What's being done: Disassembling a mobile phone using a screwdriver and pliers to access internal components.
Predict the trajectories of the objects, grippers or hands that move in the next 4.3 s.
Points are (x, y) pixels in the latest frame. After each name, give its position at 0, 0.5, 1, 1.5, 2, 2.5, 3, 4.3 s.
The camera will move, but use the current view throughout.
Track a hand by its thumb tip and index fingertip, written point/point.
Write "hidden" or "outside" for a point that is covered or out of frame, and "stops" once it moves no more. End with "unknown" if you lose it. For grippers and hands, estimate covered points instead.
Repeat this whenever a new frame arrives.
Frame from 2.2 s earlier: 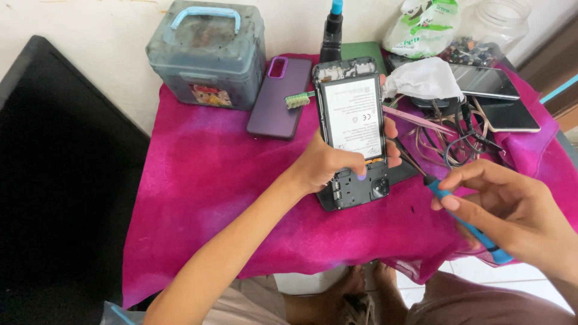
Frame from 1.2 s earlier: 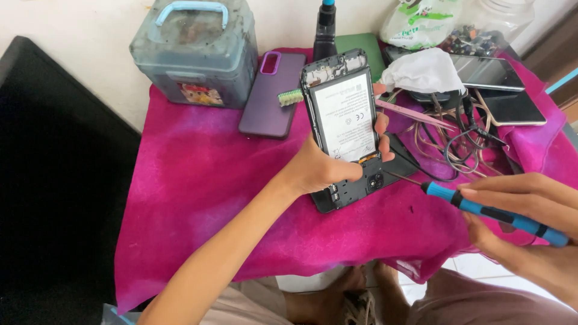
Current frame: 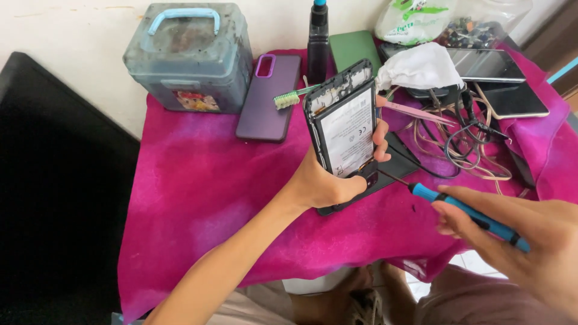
opened black smartphone with exposed battery: (346, 135) (333, 131) (337, 130) stops
blue and black screwdriver: (449, 204) (438, 204) (442, 206) (444, 200) (437, 192) (433, 194) (439, 202) (481, 185)
left hand: (366, 178)/(385, 107) (359, 171)/(372, 97) (362, 170)/(375, 93) (361, 168)/(374, 93) (361, 168)/(375, 100) (360, 170)/(374, 104) (357, 172)/(372, 103) (345, 172)/(368, 118)
right hand: (444, 226)/(440, 191) (412, 240)/(436, 173) (427, 228)/(425, 198) (415, 233)/(439, 164) (437, 211)/(423, 189) (430, 203)/(431, 178) (442, 237)/(438, 230) (472, 182)/(460, 183)

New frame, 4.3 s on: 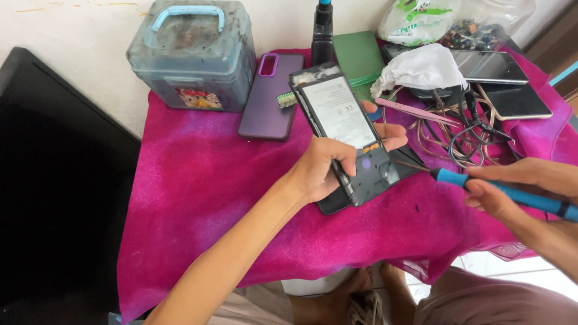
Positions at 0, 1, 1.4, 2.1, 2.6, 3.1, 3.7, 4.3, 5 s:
opened black smartphone with exposed battery: (344, 131) (355, 136) (369, 125) (363, 106) (364, 99) (364, 99) (386, 109) (399, 116) (398, 115)
blue and black screwdriver: (483, 188) (435, 158) (450, 134) (448, 142) (476, 187) (470, 193) (473, 186) (466, 191) (464, 189)
left hand: (350, 171)/(373, 117) (369, 175)/(375, 155) (391, 151)/(394, 120) (398, 149)/(396, 154) (390, 146)/(400, 147) (390, 147)/(395, 147) (394, 158)/(396, 143) stops
right hand: (474, 184)/(462, 185) (415, 197)/(411, 178) (426, 173)/(425, 162) (458, 149)/(434, 147) (473, 204)/(464, 173) (465, 208)/(462, 178) (473, 192)/(472, 169) (476, 196)/(481, 172) (468, 190)/(479, 177)

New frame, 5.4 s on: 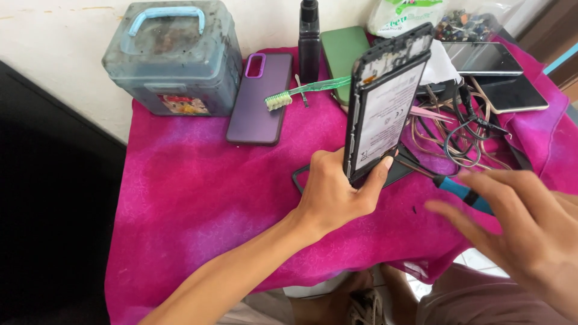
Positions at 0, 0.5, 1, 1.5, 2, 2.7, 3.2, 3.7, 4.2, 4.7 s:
opened black smartphone with exposed battery: (385, 111) (383, 109) (380, 108) (378, 105) (329, 90) (353, 109) (355, 114) (358, 117) (356, 119) (349, 107)
blue and black screwdriver: (458, 190) (458, 190) (458, 191) (461, 188) (445, 173) (445, 176) (444, 177) (443, 178) (445, 179) (478, 170)
left hand: (387, 162)/(386, 144) (388, 161)/(387, 140) (388, 161)/(386, 138) (386, 159)/(385, 138) (359, 131)/(354, 158) (381, 141)/(387, 131) (381, 145)/(386, 134) (383, 148)/(386, 131) (381, 148)/(386, 137) (373, 138)/(380, 127)
right hand: (429, 210)/(466, 173) (430, 206)/(463, 169) (432, 215)/(464, 165) (458, 194)/(468, 182) (438, 183)/(432, 161) (436, 180)/(434, 165) (434, 182)/(432, 165) (433, 185)/(429, 167) (436, 185)/(433, 169) (461, 170)/(458, 161)

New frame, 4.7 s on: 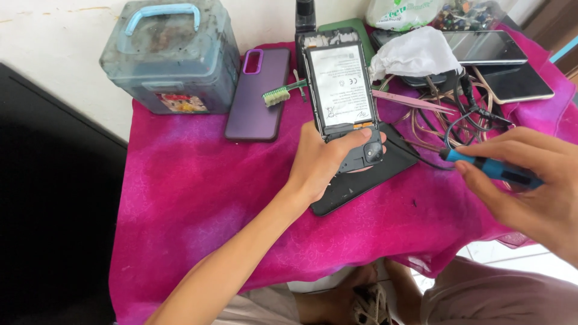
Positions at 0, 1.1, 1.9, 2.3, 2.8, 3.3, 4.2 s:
opened black smartphone with exposed battery: (343, 101) (353, 94) (347, 95) (351, 95) (358, 101) (361, 108) (340, 93)
blue and black screwdriver: (476, 162) (453, 179) (429, 171) (434, 177) (437, 171) (441, 165) (446, 181)
left hand: (368, 132)/(376, 121) (375, 135)/(384, 130) (369, 137)/(375, 125) (372, 139)/(378, 129) (373, 142)/(357, 161) (374, 147)/(345, 173) (370, 136)/(380, 131)
right hand: (458, 163)/(455, 153) (447, 182)/(441, 170) (415, 176)/(440, 181) (423, 176)/(436, 172) (434, 178)/(427, 163) (442, 159)/(460, 209) (452, 171)/(442, 176)

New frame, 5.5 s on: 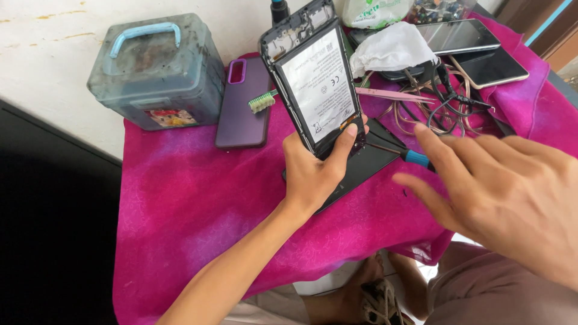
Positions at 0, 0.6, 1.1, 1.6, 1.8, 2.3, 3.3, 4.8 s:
blue and black screwdriver: (423, 162) (411, 156) (409, 158) (411, 160) (419, 163) (415, 160) stops
right hand: (390, 182)/(420, 130) (418, 169)/(417, 157) (415, 170)/(416, 158) (412, 171)/(424, 169) (411, 171)/(416, 148) (419, 164)/(420, 155) (409, 172)/(418, 161) (413, 172)/(423, 166)

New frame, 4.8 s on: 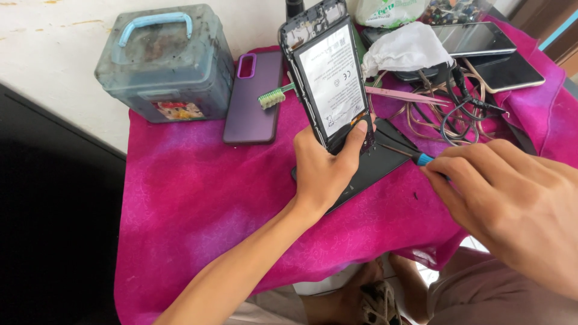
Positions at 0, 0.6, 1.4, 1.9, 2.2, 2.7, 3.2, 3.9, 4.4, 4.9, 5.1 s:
blue and black screwdriver: (426, 162) (433, 165) (430, 163) (428, 163) (426, 165) (426, 164) (429, 164) (427, 166) (428, 167) (437, 163) (457, 140)
right hand: (426, 176)/(436, 170) (413, 174)/(437, 148) (421, 170)/(433, 157) (416, 172)/(433, 160) (418, 173)/(432, 162) (417, 173)/(433, 163) (419, 169)/(441, 168) (417, 172)/(434, 165) (417, 174)/(435, 167) (421, 163)/(441, 161) (400, 170)/(414, 142)

